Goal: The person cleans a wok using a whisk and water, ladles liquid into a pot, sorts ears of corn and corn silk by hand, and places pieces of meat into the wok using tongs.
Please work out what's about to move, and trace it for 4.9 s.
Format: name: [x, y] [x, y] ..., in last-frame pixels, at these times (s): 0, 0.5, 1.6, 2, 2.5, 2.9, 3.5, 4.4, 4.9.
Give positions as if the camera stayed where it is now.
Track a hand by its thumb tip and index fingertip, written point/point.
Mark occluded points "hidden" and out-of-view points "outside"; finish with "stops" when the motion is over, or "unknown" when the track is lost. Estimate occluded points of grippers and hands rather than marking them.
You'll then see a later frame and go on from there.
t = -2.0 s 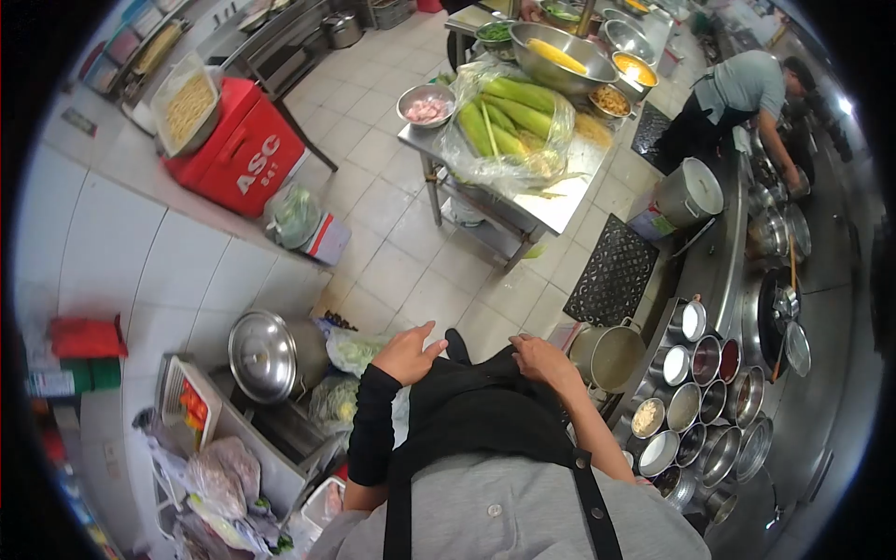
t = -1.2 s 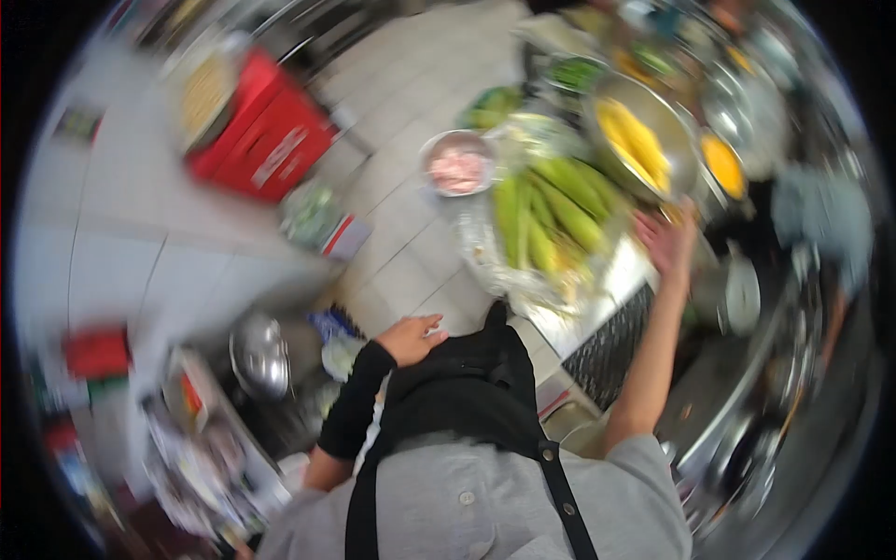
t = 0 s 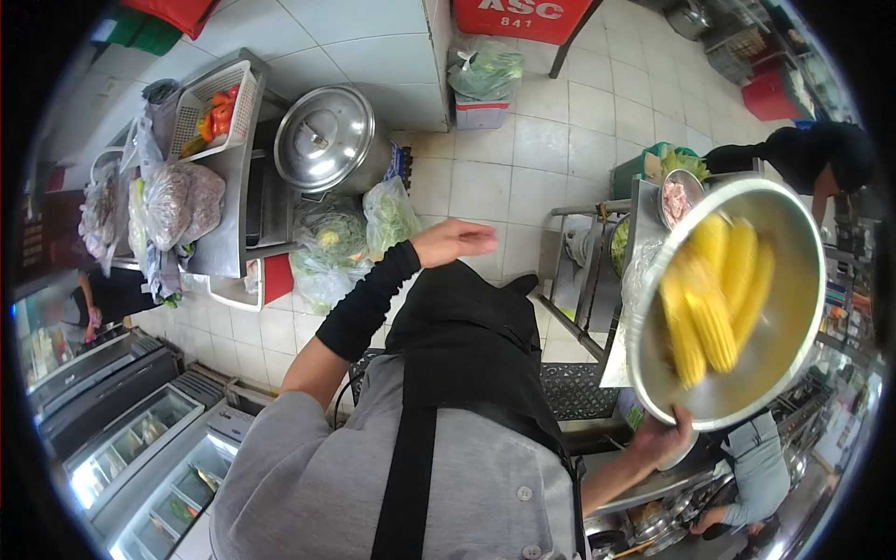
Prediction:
large steel bowl of peeled corn: [725, 302] [381, 231] [214, 276] [258, 213] stops
left hand: [488, 247]/[494, 232] [374, 309]/[375, 298] [230, 268]/[236, 260] [234, 250]/[243, 243] [311, 316]/[316, 313] [446, 280]/[447, 269] [653, 254]/[648, 227] [539, 273]/[539, 255] [527, 280]/[531, 264]
right hand: [680, 406]/[684, 396] [449, 285]/[451, 270] [461, 346]/[464, 350] [470, 357]/[476, 358] [490, 362]/[496, 358] [612, 339]/[614, 330] [717, 369]/[712, 369] [699, 364]/[712, 370] [703, 373]/[709, 374]

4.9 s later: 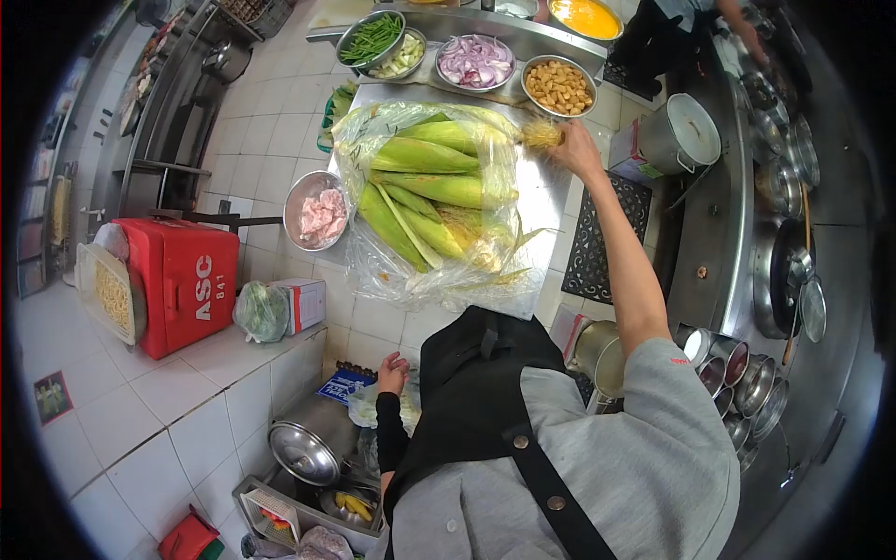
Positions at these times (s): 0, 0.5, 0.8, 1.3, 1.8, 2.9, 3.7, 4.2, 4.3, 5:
bundle of corn silk: [542, 136] [605, 106] [692, 110] [717, 167] [704, 175] [718, 217] [696, 195] [705, 179] [708, 180] [699, 177]
corn husk scraps: [524, 245] [524, 245] [524, 245] [524, 245] [507, 231] [307, 67] hidden hidden hidden hidden
left hand: [406, 365]/[397, 352] [406, 380]/[403, 367] [408, 376]/[407, 362] [512, 341]/[515, 322] [530, 243]/[531, 208] [319, 56]/[318, 59] [306, 81]/[308, 51] [651, 108]/[672, 112] [661, 137]/[680, 137] [615, 264]/[621, 253]
right hand: [550, 149]/[557, 133] [610, 129]/[620, 116] [698, 140]/[707, 125] [725, 181]/[730, 172] [712, 185]/[718, 178] [716, 224]/[722, 219] [702, 199]/[708, 197] [713, 184]/[719, 185] [716, 184]/[722, 184] [706, 179]/[711, 179]

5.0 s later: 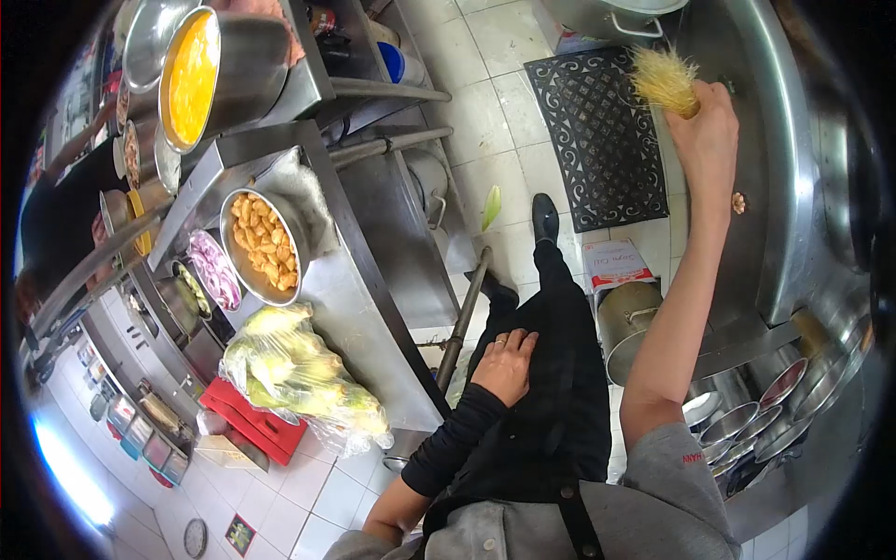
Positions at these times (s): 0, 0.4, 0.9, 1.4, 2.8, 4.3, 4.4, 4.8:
bundle of corn silk: [665, 81] [495, 144] [399, 215] [397, 207] [371, 211] hidden hidden hidden
left hand: [522, 362]/[534, 333] [527, 389]/[536, 363] [515, 408]/[521, 384] [514, 400]/[514, 386] [521, 406]/[523, 388] [348, 453]/[353, 446] [354, 448]/[361, 439] [355, 447]/[355, 445]
right hand: [677, 103]/[692, 95] [521, 156]/[519, 140] [373, 235]/[372, 219] [372, 220]/[371, 210] [386, 225]/[380, 209] [230, 417]/[222, 404] [236, 381]/[227, 365] [229, 374]/[224, 366]

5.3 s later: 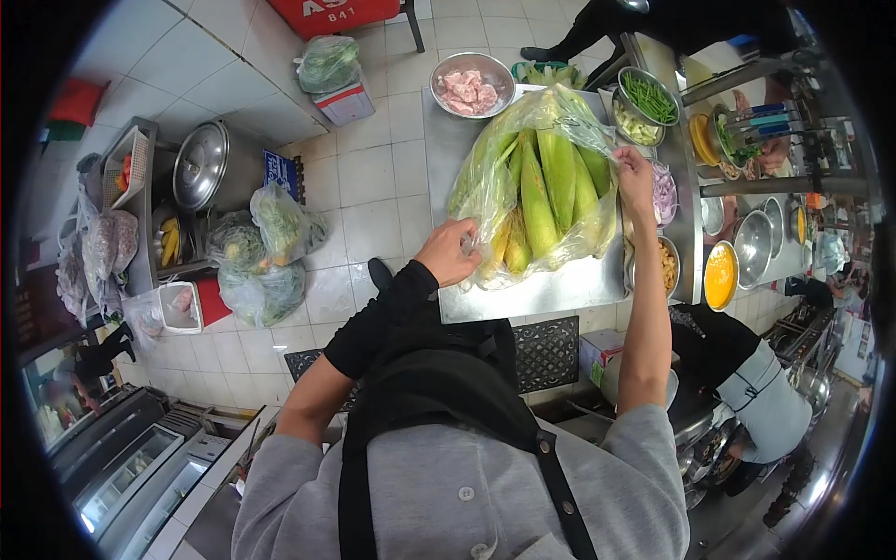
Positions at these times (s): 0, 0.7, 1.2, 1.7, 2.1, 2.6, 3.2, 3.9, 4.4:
plastic bag of unhusked corn: [540, 189] [539, 246] [527, 255] [512, 259] [408, 240] [320, 206] [314, 160] [315, 169] [315, 169]
left hand: [474, 254]/[472, 239] [456, 253]/[456, 237] [415, 297]/[425, 280] [417, 314]/[410, 303] [206, 293]/[206, 274] [236, 191]/[235, 187] [286, 161]/[285, 159] [249, 221]/[254, 205] [262, 291]/[274, 276]
right hand: [620, 163]/[614, 154] [660, 221]/[653, 219] [579, 237]/[599, 240] [550, 274]/[539, 271] [406, 274]/[412, 268] [319, 193]/[334, 198] [314, 154]/[327, 156] [370, 293]/[380, 292] [281, 419]/[282, 417]

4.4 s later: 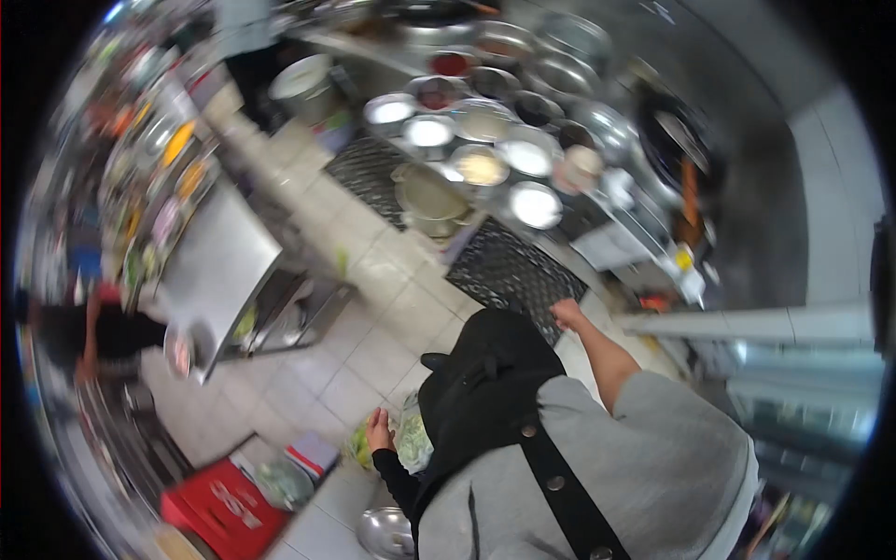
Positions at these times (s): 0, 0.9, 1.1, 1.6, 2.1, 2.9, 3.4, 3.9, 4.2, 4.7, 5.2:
white hand towel: [605, 245] [619, 256] [625, 258] [609, 250] [596, 245] [607, 251] [706, 237] hidden hidden hidden hidden
mesh strainer with wooden handle: [682, 147] [682, 147] [682, 147] [682, 147] [682, 147] [682, 147] [682, 147] [682, 147] [696, 147] [724, 161] [700, 135]
left hand: [384, 409]/[378, 407] [604, 257]/[590, 242] [618, 258]/[612, 259] [593, 256]/[589, 253] [575, 238]/[580, 233] [611, 251]/[603, 248] [695, 290]/[692, 279] [809, 276]/[809, 261] [817, 266]/[817, 246] [774, 234]/[766, 215] [726, 215]/[715, 193]
right hand: [549, 311]/[551, 312] [618, 272]/[603, 275] [631, 269]/[628, 273] [629, 343]/[624, 342] [542, 431]/[544, 428] [502, 438]/[499, 435] [637, 372]/[641, 371] [689, 192]/[704, 196] [705, 206]/[715, 201] [737, 230]/[732, 226] [730, 206]/[721, 193]

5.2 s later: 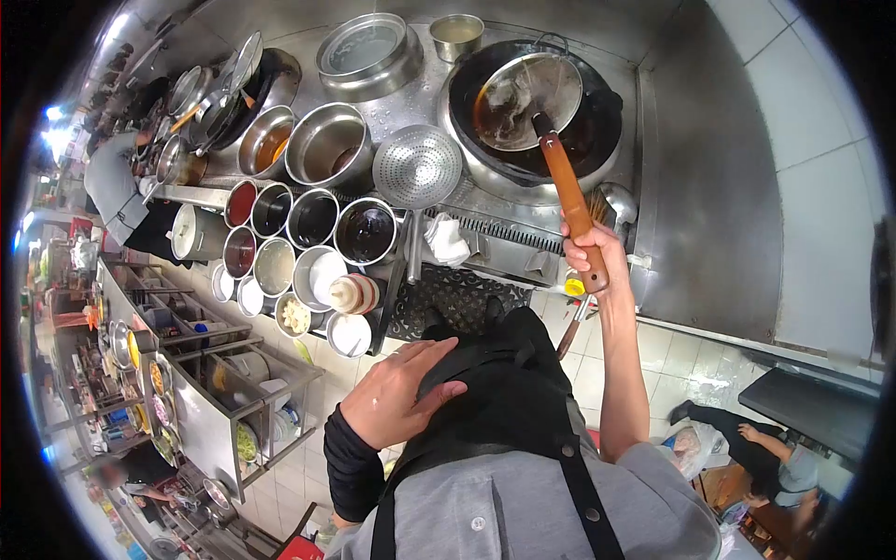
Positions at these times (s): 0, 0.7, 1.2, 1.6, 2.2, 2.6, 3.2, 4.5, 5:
white hand towel: hidden hidden hidden hidden [499, 290] [476, 291] [476, 291] hidden hidden
mesh strainer with wooden handle: [529, 102] [584, 72] [329, 100] [321, 134] stops
left hand: [462, 390]/[451, 339] [434, 374]/[429, 334] [427, 324]/[423, 301] [420, 350]/[418, 329] [419, 352]/[429, 321] [311, 344]/[329, 307] [311, 263]/[316, 286] [461, 376]/[484, 369] [521, 340]/[536, 331]
right hand: [581, 240]/[566, 216] [577, 202]/[558, 189] [398, 242]/[386, 240] [429, 275]/[426, 277] [487, 320]/[493, 323] [492, 319]/[494, 317] [473, 364]/[477, 358] [509, 370]/[517, 366] [600, 323]/[610, 317]

